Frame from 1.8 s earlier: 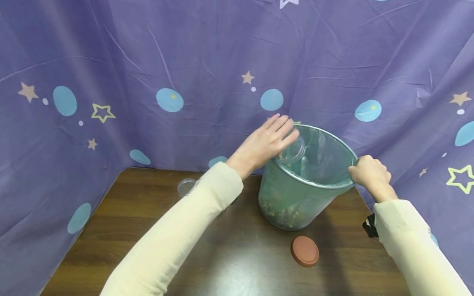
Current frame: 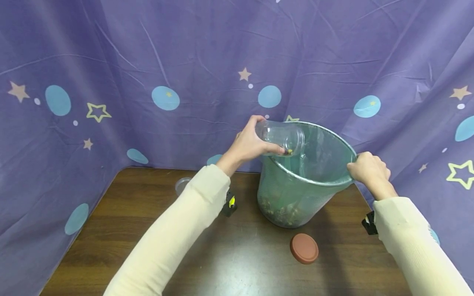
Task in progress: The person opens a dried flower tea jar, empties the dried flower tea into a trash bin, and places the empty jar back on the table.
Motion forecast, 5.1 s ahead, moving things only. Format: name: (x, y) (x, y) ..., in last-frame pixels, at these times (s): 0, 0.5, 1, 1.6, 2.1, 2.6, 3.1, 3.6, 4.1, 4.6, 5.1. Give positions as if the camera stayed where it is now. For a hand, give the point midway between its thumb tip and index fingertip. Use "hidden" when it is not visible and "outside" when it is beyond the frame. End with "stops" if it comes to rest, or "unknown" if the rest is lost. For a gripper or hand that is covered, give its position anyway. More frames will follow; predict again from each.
large clear plastic jar: (281, 138) (280, 138) (283, 138) (289, 143) (287, 141) (293, 145) (303, 149) (301, 147) (295, 147) (287, 139) (278, 134)
left hand: (270, 134) (269, 129) (274, 127) (283, 132) (279, 129) (289, 137) (298, 148) (296, 146) (290, 137) (276, 128) (265, 124)

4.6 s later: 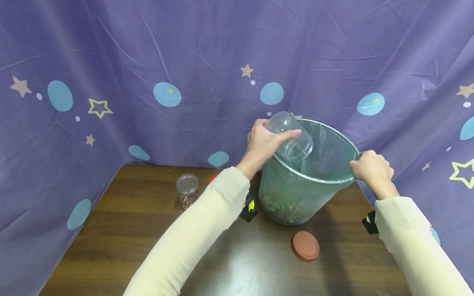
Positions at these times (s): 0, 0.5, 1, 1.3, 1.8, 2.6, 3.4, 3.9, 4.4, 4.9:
large clear plastic jar: (290, 136) (280, 131) (272, 127) (266, 125) (265, 132) (263, 136) (256, 144) (255, 149) (253, 153) (249, 155)
left hand: (278, 125) (267, 121) (255, 116) (251, 112) (253, 120) (248, 128) (247, 141) (247, 148) (243, 152) (242, 151)

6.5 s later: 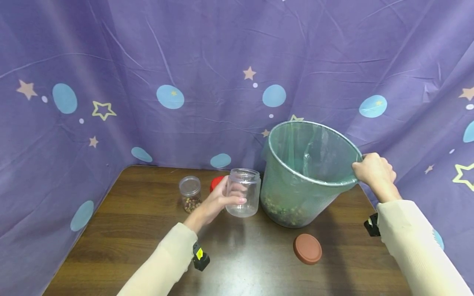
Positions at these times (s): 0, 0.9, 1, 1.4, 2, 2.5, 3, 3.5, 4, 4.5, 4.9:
large clear plastic jar: (243, 192) (237, 209) (236, 211) (234, 216) (231, 225) (231, 228) (230, 231) (231, 234) (225, 233) stops
left hand: (238, 189) (232, 204) (231, 204) (229, 212) (226, 222) (226, 224) (226, 228) (225, 234) (220, 231) (220, 233) (219, 235)

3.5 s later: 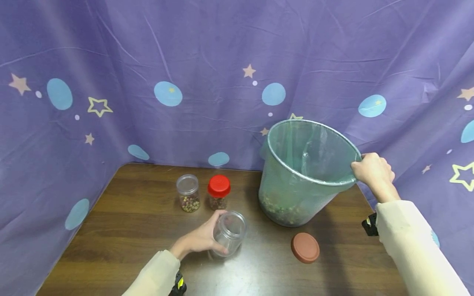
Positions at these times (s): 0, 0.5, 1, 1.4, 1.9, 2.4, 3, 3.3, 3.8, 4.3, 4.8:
left hand: (224, 233) (219, 230) (218, 232) (217, 234) (216, 240) (215, 241) (215, 240) (215, 238) (214, 227) (213, 219) (207, 210)
right hand: (352, 167) (352, 167) (352, 166) (352, 166) (351, 164) (352, 164) (349, 160) (347, 161) (347, 161) (358, 161) (365, 156)

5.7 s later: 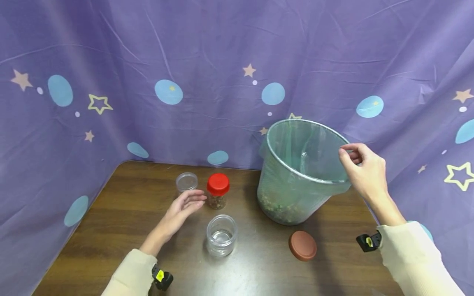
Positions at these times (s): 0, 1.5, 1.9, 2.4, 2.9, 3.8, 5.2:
left hand: (197, 198) (199, 194) (201, 194) (203, 190) (206, 192) (213, 192) (216, 200)
right hand: (335, 149) (257, 189) (249, 202) (246, 206) (242, 215) (244, 212) (246, 220)

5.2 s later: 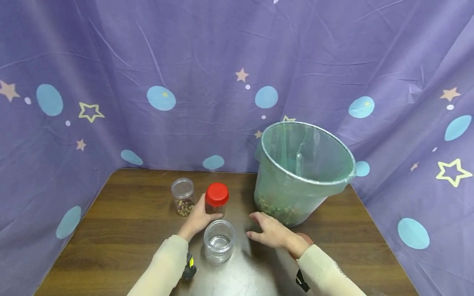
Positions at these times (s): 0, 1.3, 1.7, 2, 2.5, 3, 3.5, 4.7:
small jar with red lid: (216, 201) (225, 192) (232, 193) (236, 195) (241, 197) (242, 200) (243, 201) (242, 211)
left hand: (212, 205) (218, 196) (223, 198) (226, 199) (230, 200) (234, 203) (233, 203) (236, 213)
right hand: (243, 224) (243, 212) (243, 203) (243, 197) (244, 194) (244, 188) (245, 187) (243, 195)

